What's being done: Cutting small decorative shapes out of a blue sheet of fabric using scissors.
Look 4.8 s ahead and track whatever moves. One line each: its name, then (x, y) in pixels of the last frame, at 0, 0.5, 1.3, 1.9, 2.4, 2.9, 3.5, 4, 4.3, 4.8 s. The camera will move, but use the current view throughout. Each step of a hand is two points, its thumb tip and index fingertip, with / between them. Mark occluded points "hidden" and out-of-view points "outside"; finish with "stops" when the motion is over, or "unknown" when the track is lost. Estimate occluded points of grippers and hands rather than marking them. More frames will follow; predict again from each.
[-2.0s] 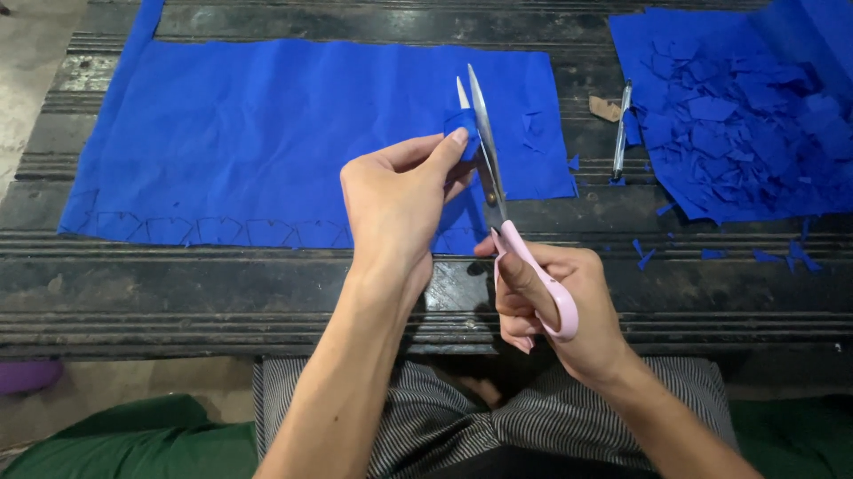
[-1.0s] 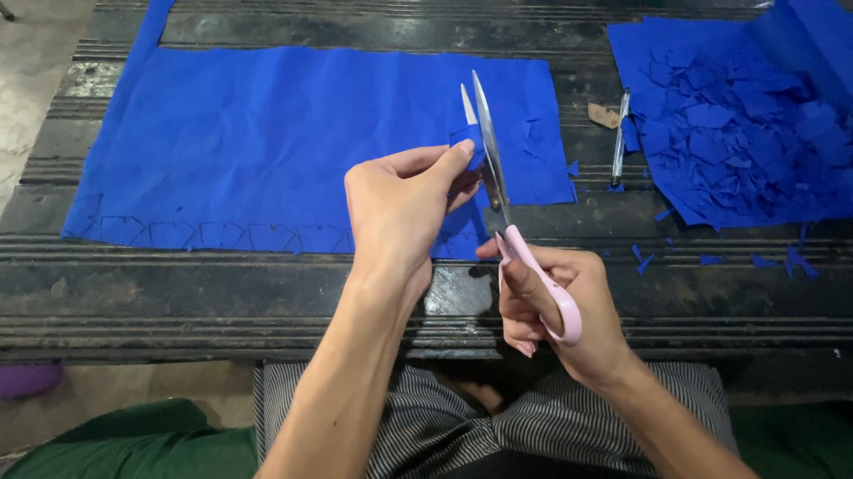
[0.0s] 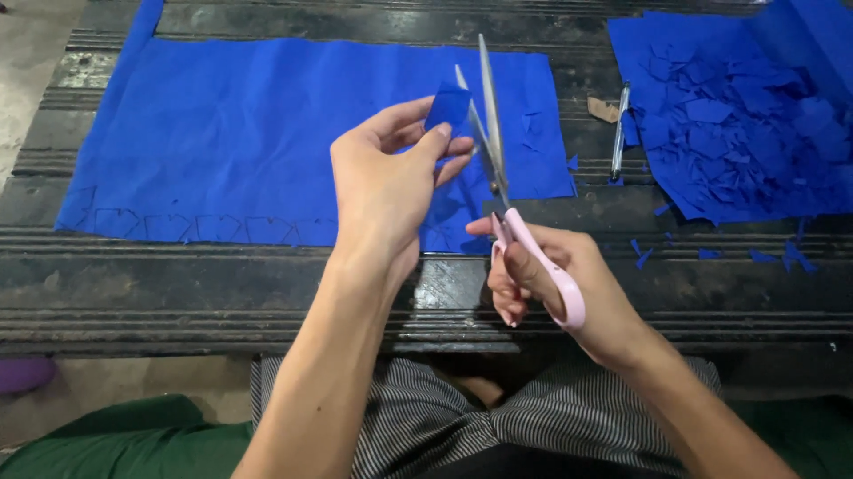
small blue fabric piece: (449, 110) (464, 113) (466, 121) (465, 123) (456, 111) (467, 123) stops
left hand: (447, 126)/(438, 100) (468, 122)/(456, 119) (474, 129)/(461, 127) (473, 131)/(461, 129) (450, 116)/(447, 115) (466, 124)/(465, 124) stops
right hand: (504, 247)/(466, 233) (505, 254)/(460, 240) (508, 253)/(469, 251) (506, 255)/(474, 255) (507, 258)/(461, 249) (516, 261)/(463, 246) (519, 261)/(464, 247) (522, 261)/(463, 250) (520, 261)/(461, 250) (521, 258)/(469, 250)

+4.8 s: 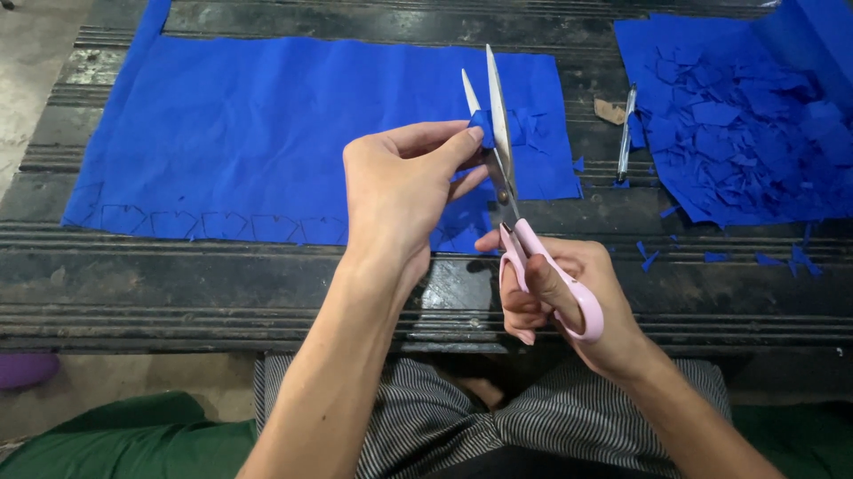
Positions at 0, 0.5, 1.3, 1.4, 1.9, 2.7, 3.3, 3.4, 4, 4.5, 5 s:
pink-handled scissors: (504, 198) (503, 199) (551, 112) (564, 83) (578, 83) (542, 141) (510, 177) (510, 177) (509, 184) (508, 191) (508, 193)
small blue fabric piece: (481, 128) (477, 127) (485, 114) (496, 117) (495, 112) (471, 90) (471, 95) (468, 94) (468, 101) (466, 109) (465, 111)
left hand: (482, 128)/(479, 128) (479, 128)/(479, 129) (469, 122)/(466, 121) (480, 123)/(475, 122) (478, 114)/(477, 112) (487, 97)/(476, 107) (490, 101)/(467, 116) (489, 98)/(469, 108) (488, 105)/(475, 119) (487, 114)/(475, 127) (481, 113)/(473, 148)
right hand: (531, 258)/(476, 251) (527, 258)/(482, 256) (498, 176)/(508, 138) (498, 148)/(524, 101) (517, 160)/(541, 108) (527, 201)/(498, 181) (527, 244)/(471, 216) (529, 246)/(470, 214) (521, 248)/(480, 236) (517, 255)/(483, 245) (517, 254)/(485, 250)

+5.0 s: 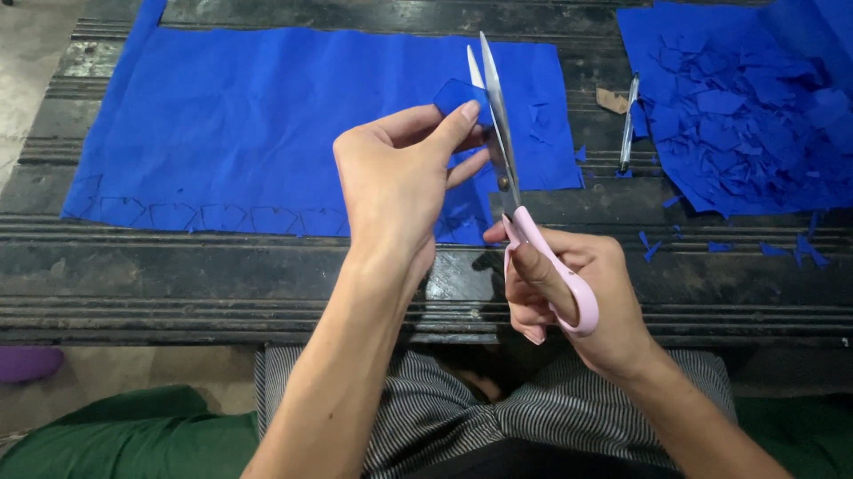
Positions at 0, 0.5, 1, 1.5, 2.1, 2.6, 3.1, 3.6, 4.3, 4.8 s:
pink-handled scissors: (507, 185) (530, 163) (573, 118) (739, 61) (620, 74) (558, 89) (561, 95) (550, 73) (594, 58) (543, 113)
small blue fabric piece: (462, 101) (465, 174) (521, 187) hidden hidden hidden hidden hidden hidden hidden
small blue fabric piece: hidden hidden hidden (480, 164) (485, 148) (519, 141) (461, 118) (486, 130) (523, 109) (466, 59)
left hand: (478, 103)/(470, 139) (477, 175)/(447, 190) (476, 172)/(492, 170) (474, 171)/(472, 159) (477, 156)/(481, 137) (500, 154)/(510, 136) (448, 138)/(445, 63) (500, 137)/(471, 95) (528, 117)/(511, 111) (485, 65)/(441, 66)
right hand: (515, 246)/(484, 243) (499, 230)/(495, 206) (529, 184)/(547, 144) (681, 122)/(691, 116) (567, 131)/(582, 115) (511, 162)/(536, 117) (523, 158)/(537, 129) (508, 152)/(522, 120) (537, 125)/(560, 98) (519, 178)/(499, 169)

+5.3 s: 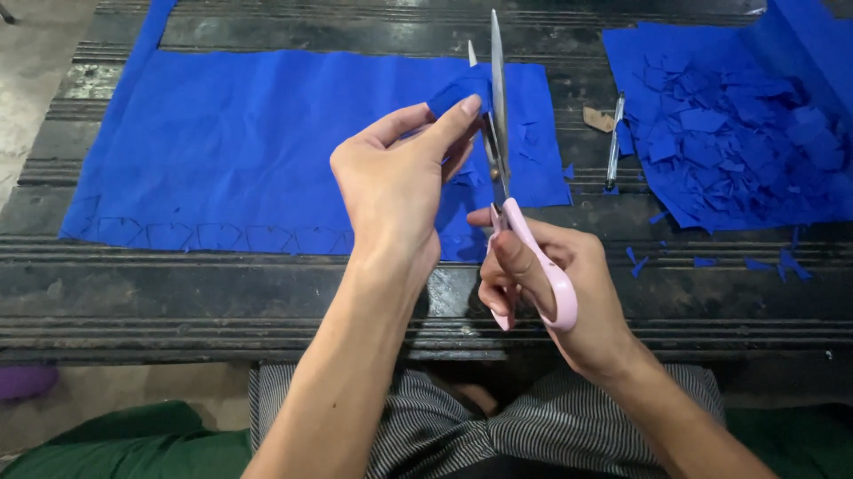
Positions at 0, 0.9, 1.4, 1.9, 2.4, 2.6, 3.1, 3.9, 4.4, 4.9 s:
pink-handled scissors: (497, 176) (502, 173) (502, 174) (503, 177) (492, 185) stops
small blue fabric piece: (461, 92) (469, 100) (471, 99) (458, 106) (456, 95) (460, 97) (457, 101) (457, 102) (453, 105) (452, 118)
left hand: (476, 105)/(438, 106) (485, 112)/(449, 113) (486, 112)/(449, 114) (473, 117)/(436, 116) (458, 103)/(441, 104) (463, 109)/(448, 109) (461, 112)/(451, 113) (461, 111)/(452, 112) (461, 111)/(448, 116) (455, 120)/(456, 126)
right hand: (497, 236)/(469, 223) (511, 230)/(474, 227) (504, 229)/(475, 236) (494, 239)/(475, 236) (494, 246)/(460, 228) (498, 247)/(461, 227) (496, 246)/(459, 234) (496, 250)/(470, 246) (494, 252)/(472, 251) (503, 250)/(463, 234)

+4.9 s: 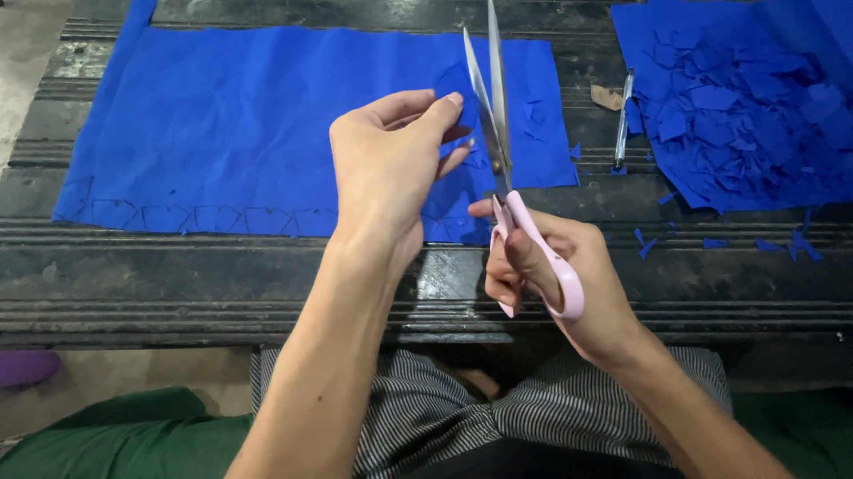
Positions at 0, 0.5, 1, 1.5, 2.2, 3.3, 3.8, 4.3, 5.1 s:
small blue fabric piece: (456, 93) (466, 97) (469, 103) (473, 106) (471, 105) (456, 104) (444, 85) (465, 79) (469, 99)
left hand: (458, 95)/(460, 102) (469, 91)/(473, 111) (472, 99)/(476, 119) (475, 103)/(479, 123) (473, 97)/(480, 122) (461, 96)/(468, 122) (443, 104)/(429, 79) (467, 89)/(457, 91) (475, 104)/(462, 104)
right hand: (509, 229)/(467, 215) (513, 236)/(465, 222) (518, 242)/(470, 225) (516, 243)/(473, 228) (505, 236)/(478, 237) (496, 227)/(475, 227) (506, 227)/(469, 216) (518, 235)/(463, 218) (522, 241)/(469, 223)

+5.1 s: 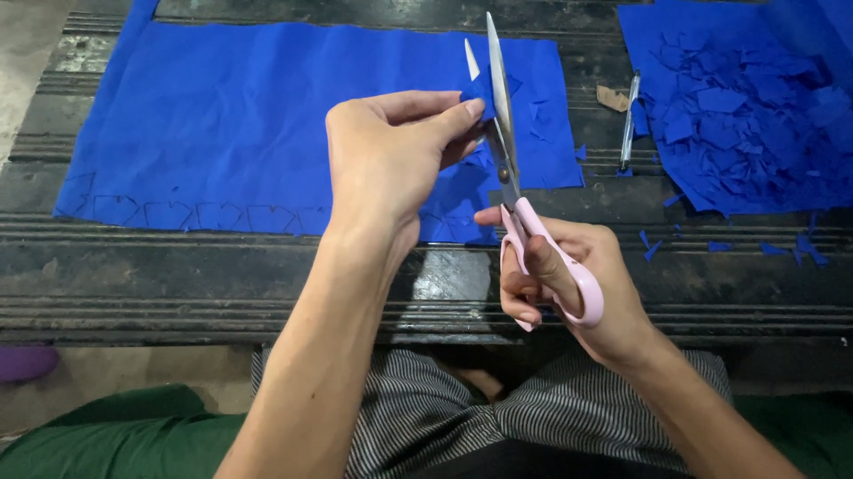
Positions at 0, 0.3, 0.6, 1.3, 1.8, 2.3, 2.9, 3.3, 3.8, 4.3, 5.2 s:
pink-handled scissors: (505, 177) (507, 177) (507, 178) (509, 176) (504, 183) (501, 184) (503, 185) (503, 186) (505, 176) (569, 68) (574, 71)
small blue fabric piece: (478, 97) (479, 96) (479, 96) (481, 96) (471, 89) (476, 101) (477, 105) (476, 104) (466, 86) (507, 110) (494, 115)
left hand: (485, 102)/(471, 102) (485, 104)/(472, 99) (482, 102)/(472, 100) (490, 105)/(474, 93) (467, 85)/(467, 80) (477, 97)/(474, 92) (478, 102)/(475, 95) (477, 100)/(473, 96) (451, 94)/(449, 92) (488, 114)/(481, 111) (479, 107)/(477, 104)
right hand: (532, 241)/(476, 222) (531, 241)/(482, 228) (531, 241)/(485, 234) (527, 239)/(488, 229) (528, 249)/(473, 231) (524, 247)/(473, 231) (531, 248)/(478, 239) (532, 249)/(484, 245) (530, 238)/(475, 222) (503, 120)/(524, 80) (515, 134)/(536, 93)

